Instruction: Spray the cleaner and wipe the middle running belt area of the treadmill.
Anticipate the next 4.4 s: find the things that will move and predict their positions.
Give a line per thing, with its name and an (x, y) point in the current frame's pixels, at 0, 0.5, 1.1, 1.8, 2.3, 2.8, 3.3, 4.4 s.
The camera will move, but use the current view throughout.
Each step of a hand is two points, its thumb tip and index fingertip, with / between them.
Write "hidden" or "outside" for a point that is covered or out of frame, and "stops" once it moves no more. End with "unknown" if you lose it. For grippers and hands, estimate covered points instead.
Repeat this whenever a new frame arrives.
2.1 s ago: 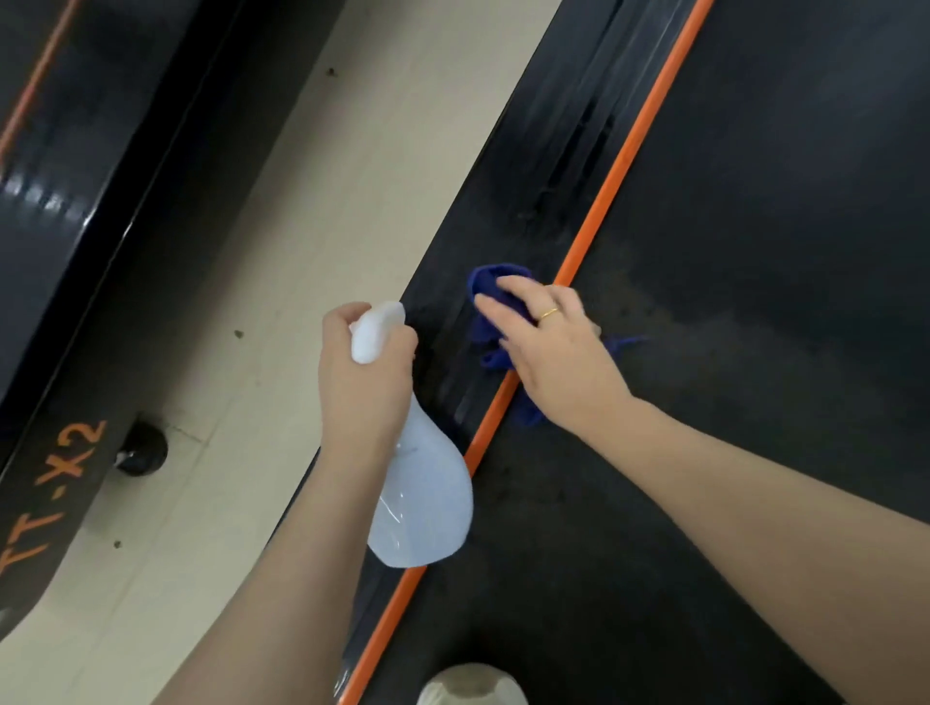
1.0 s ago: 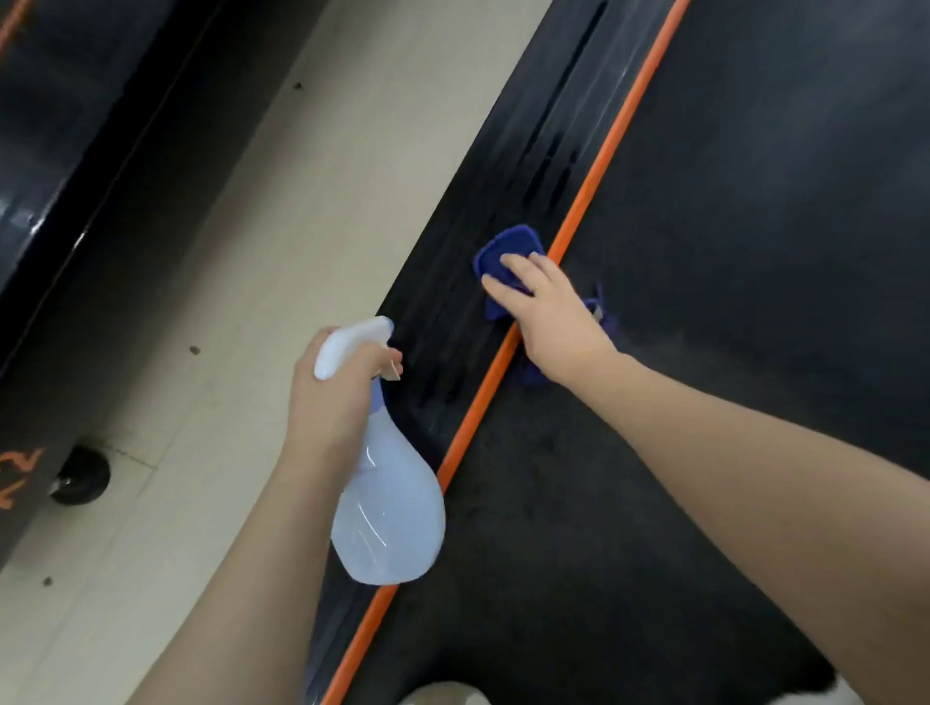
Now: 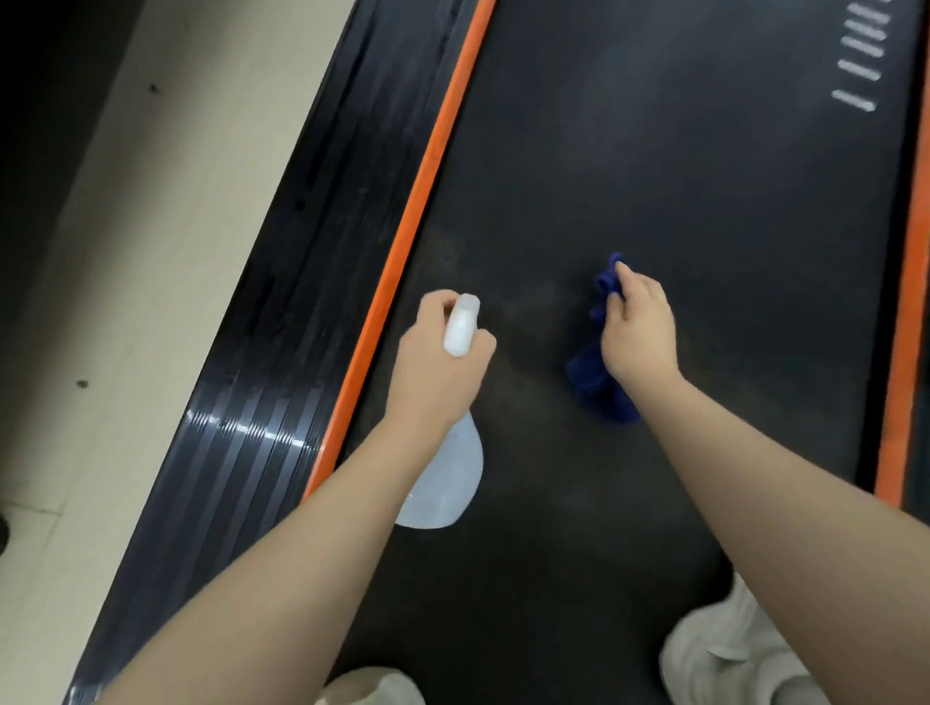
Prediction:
translucent white spray bottle: (450, 436) (375, 385) (380, 382) (384, 382) (387, 383) (389, 381) (456, 399) (511, 418)
dark blue cleaning cloth: (600, 349) (499, 246) (495, 351) (497, 333) (505, 370) (504, 375) (556, 329) (657, 410)
left hand: (478, 323)/(471, 305) (370, 281)/(358, 260) (392, 296)/(375, 264) (396, 311)/(394, 263) (399, 311)/(398, 266) (400, 300)/(393, 262) (507, 302)/(491, 287) (542, 309)/(518, 281)
right hand: (619, 291)/(621, 258) (479, 235)/(457, 206) (454, 365)/(418, 338) (474, 364)/(438, 306) (477, 398)/(430, 353) (497, 399)/(453, 348) (539, 318)/(504, 281) (648, 449)/(595, 405)

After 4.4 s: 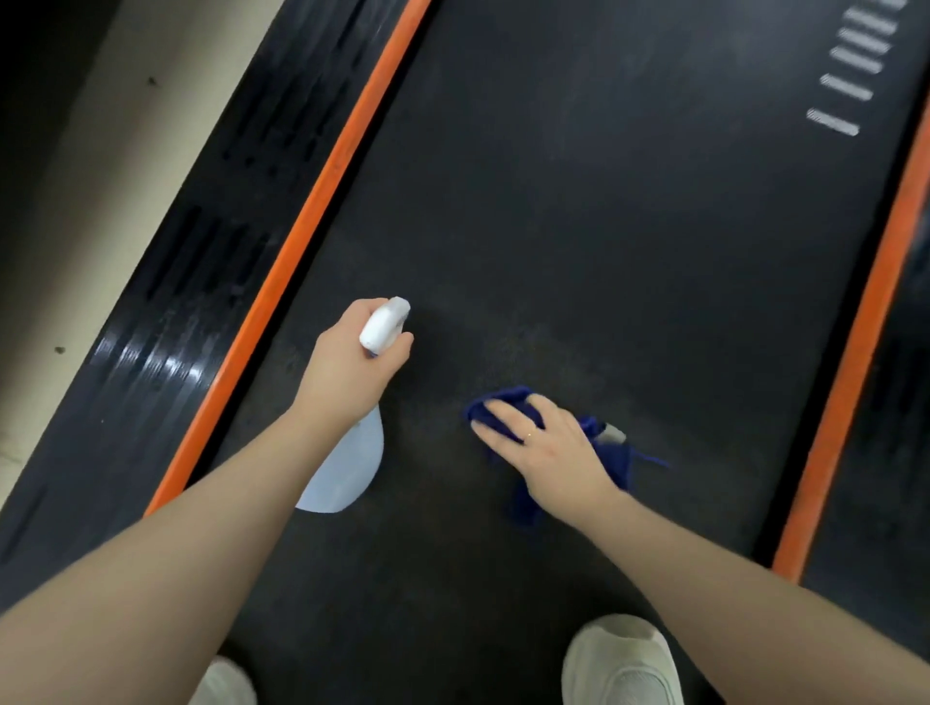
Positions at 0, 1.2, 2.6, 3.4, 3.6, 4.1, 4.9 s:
translucent white spray bottle: (357, 436) (508, 497) (431, 449) (505, 480) (505, 474) (511, 496) (598, 528)
dark blue cleaning cloth: (552, 443) (605, 418) (552, 421) (632, 452) (664, 401) (717, 438) (817, 522)
left hand: (404, 329)/(391, 297) (533, 388)/(517, 357) (456, 346)/(448, 309) (569, 380)/(566, 337) (560, 376)/(558, 334) (585, 398)/(588, 350) (677, 436)/(662, 391)
right hand: (540, 482)/(486, 430) (612, 417)/(602, 375) (512, 441)/(463, 403) (610, 496)/(561, 444) (629, 404)/(603, 349) (691, 477)/(692, 400) (848, 511)/(827, 446)

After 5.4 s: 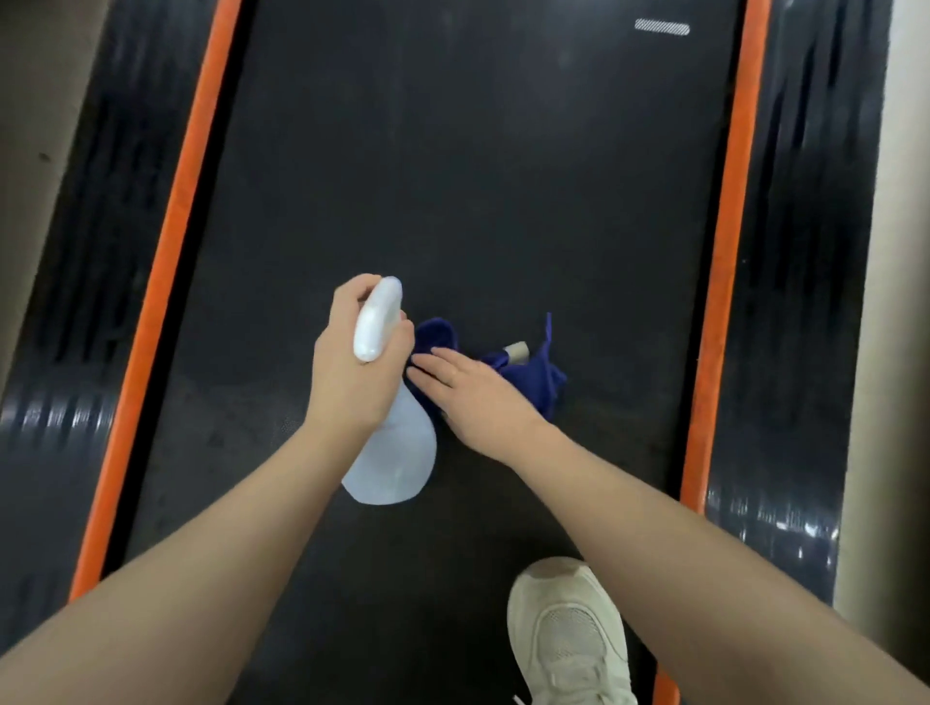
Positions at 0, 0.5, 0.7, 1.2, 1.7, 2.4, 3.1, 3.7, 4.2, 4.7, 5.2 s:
translucent white spray bottle: (397, 417) (356, 405) (377, 427) (469, 446) (482, 441) (469, 442) (374, 457) (247, 476) (89, 492) (91, 516) (100, 551)
dark blue cleaning cloth: (491, 372) (499, 312) (530, 378) (621, 388) (627, 346) (607, 416) (544, 324) (375, 367) (262, 363) (256, 364) (316, 485)
left hand: (402, 318)/(389, 284) (354, 310)/(339, 274) (382, 326)/(367, 287) (519, 346)/(514, 302) (534, 348)/(532, 306) (507, 346)/(504, 307) (393, 363)/(386, 329) (257, 377)/(246, 335) (99, 396)/(85, 364) (103, 421)/(88, 388) (131, 449)/(127, 413)
right hand: (442, 393)/(413, 351) (475, 345)/(441, 306) (509, 419)/(476, 388) (614, 434)/(595, 369) (630, 351)/(610, 305) (583, 455)/(563, 395) (502, 331)/(482, 283) (318, 402)/(274, 370) (225, 395)/(177, 381) (230, 388)/(182, 365) (314, 492)/(287, 440)

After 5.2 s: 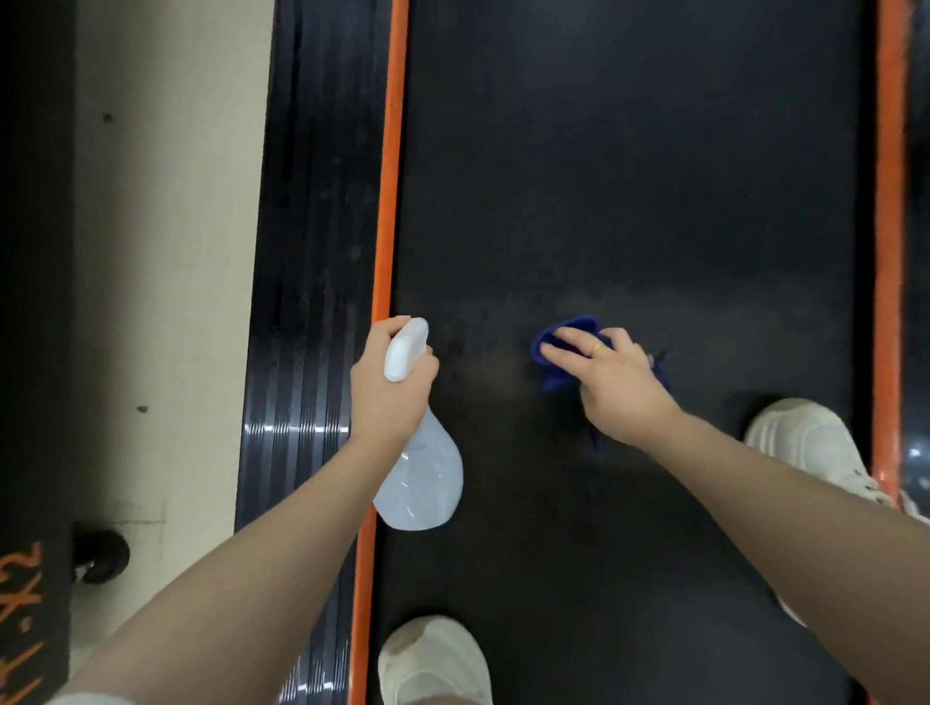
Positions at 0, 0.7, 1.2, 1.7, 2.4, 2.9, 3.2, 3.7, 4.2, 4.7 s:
translucent white spray bottle: (420, 443) (480, 473) (393, 490) (402, 484) (410, 483) (436, 456) (455, 453) (454, 442) (455, 446) (468, 460)
dark blue cleaning cloth: (584, 366) (583, 297) (477, 353) (466, 332) (506, 372) (521, 363) (535, 352) (539, 334) (553, 301) (566, 318)
left hand: (428, 348)/(414, 317) (459, 369)/(448, 355) (370, 392)/(349, 373) (386, 387)/(372, 364) (389, 384)/(374, 368) (425, 360)/(419, 334) (453, 354)/(452, 328) (461, 341)/(461, 323) (459, 348)/(457, 333) (483, 360)/(477, 335)
right hand: (585, 372)/(540, 334) (594, 292)/(559, 250) (474, 404)/(428, 387) (453, 352)/(420, 354) (504, 412)/(450, 389) (504, 383)/(447, 378) (525, 405)/(480, 367) (527, 362)/(472, 339) (530, 309)/(500, 258) (541, 357)/(509, 306)

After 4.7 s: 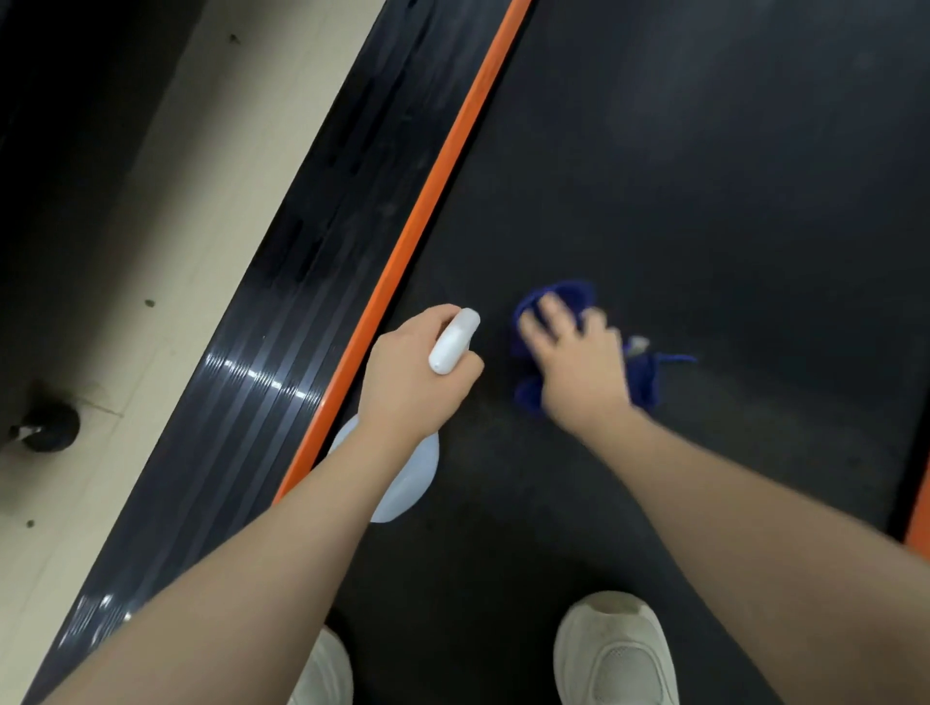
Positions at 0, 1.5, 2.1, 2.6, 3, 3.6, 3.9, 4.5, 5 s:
translucent white spray bottle: (414, 451) (611, 469) (570, 401) (565, 400) (574, 422) (580, 437) (608, 445) (699, 428) (739, 442)
dark blue cleaning cloth: (578, 353) (718, 399) (652, 377) (650, 404) (653, 422) (745, 396) (718, 450) (787, 401) (821, 437)
left hand: (469, 351)/(474, 326) (681, 375)/(677, 357) (621, 288)/(605, 269) (602, 299)/(596, 274) (625, 323)/(621, 295) (637, 339)/(641, 314) (691, 359)/(693, 334) (757, 327)/(758, 305) (812, 354)/(816, 335)
right hand: (538, 385)/(525, 321) (725, 390)/(742, 332) (606, 406)/(579, 347) (615, 412)/(568, 373) (631, 464)/(584, 427) (727, 395)/(708, 350) (711, 443)/(678, 400) (757, 404)/(761, 338) (781, 482)/(787, 411)

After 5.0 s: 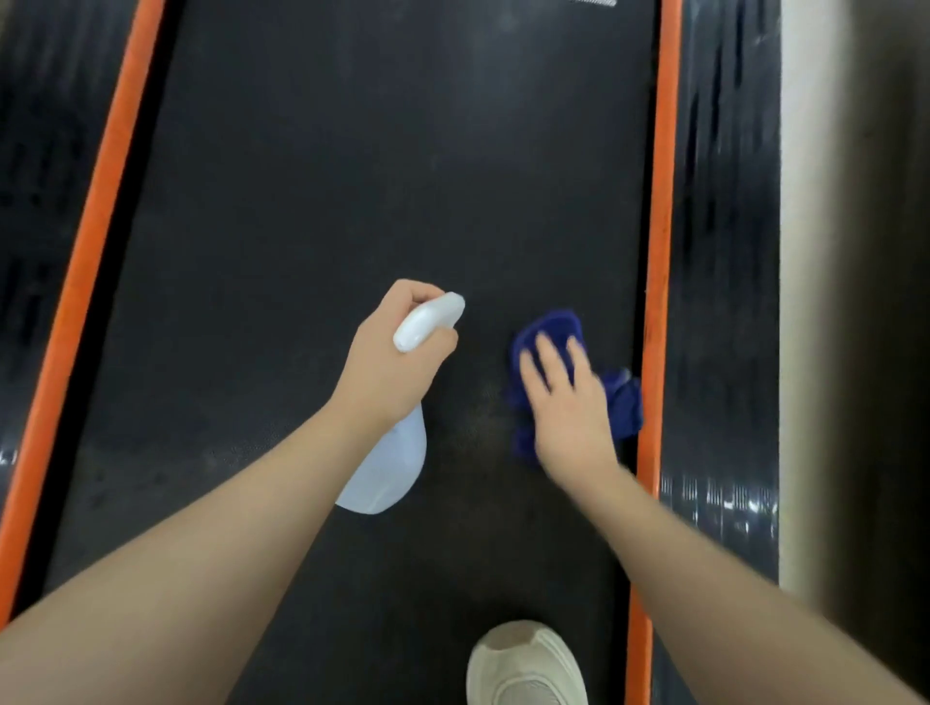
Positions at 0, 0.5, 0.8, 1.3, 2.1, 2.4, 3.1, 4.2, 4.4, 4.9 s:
translucent white spray bottle: (401, 429) (475, 433) (483, 445) (412, 456) (411, 476) (418, 476) (420, 475) (437, 468) (460, 482) (638, 459)
dark blue cleaning cloth: (567, 382) (585, 405) (595, 365) (528, 427) (565, 450) (566, 423) (541, 428) (585, 341) (605, 368) (914, 468)
left hand: (448, 323)/(448, 303) (512, 325)/(509, 306) (522, 344)/(522, 315) (444, 350)/(438, 327) (442, 367)/(440, 338) (455, 369)/(454, 340) (458, 369)/(461, 342) (488, 368)/(492, 342) (534, 391)/(541, 372) (746, 391)/(727, 376)
right hand: (546, 435)/(532, 366) (584, 451)/(577, 387) (578, 394)/(588, 337) (514, 498)/(471, 455) (546, 463)/(518, 421) (542, 469)/(529, 400) (519, 479)/(496, 421) (585, 364)/(591, 312) (637, 355)/(630, 321) outside

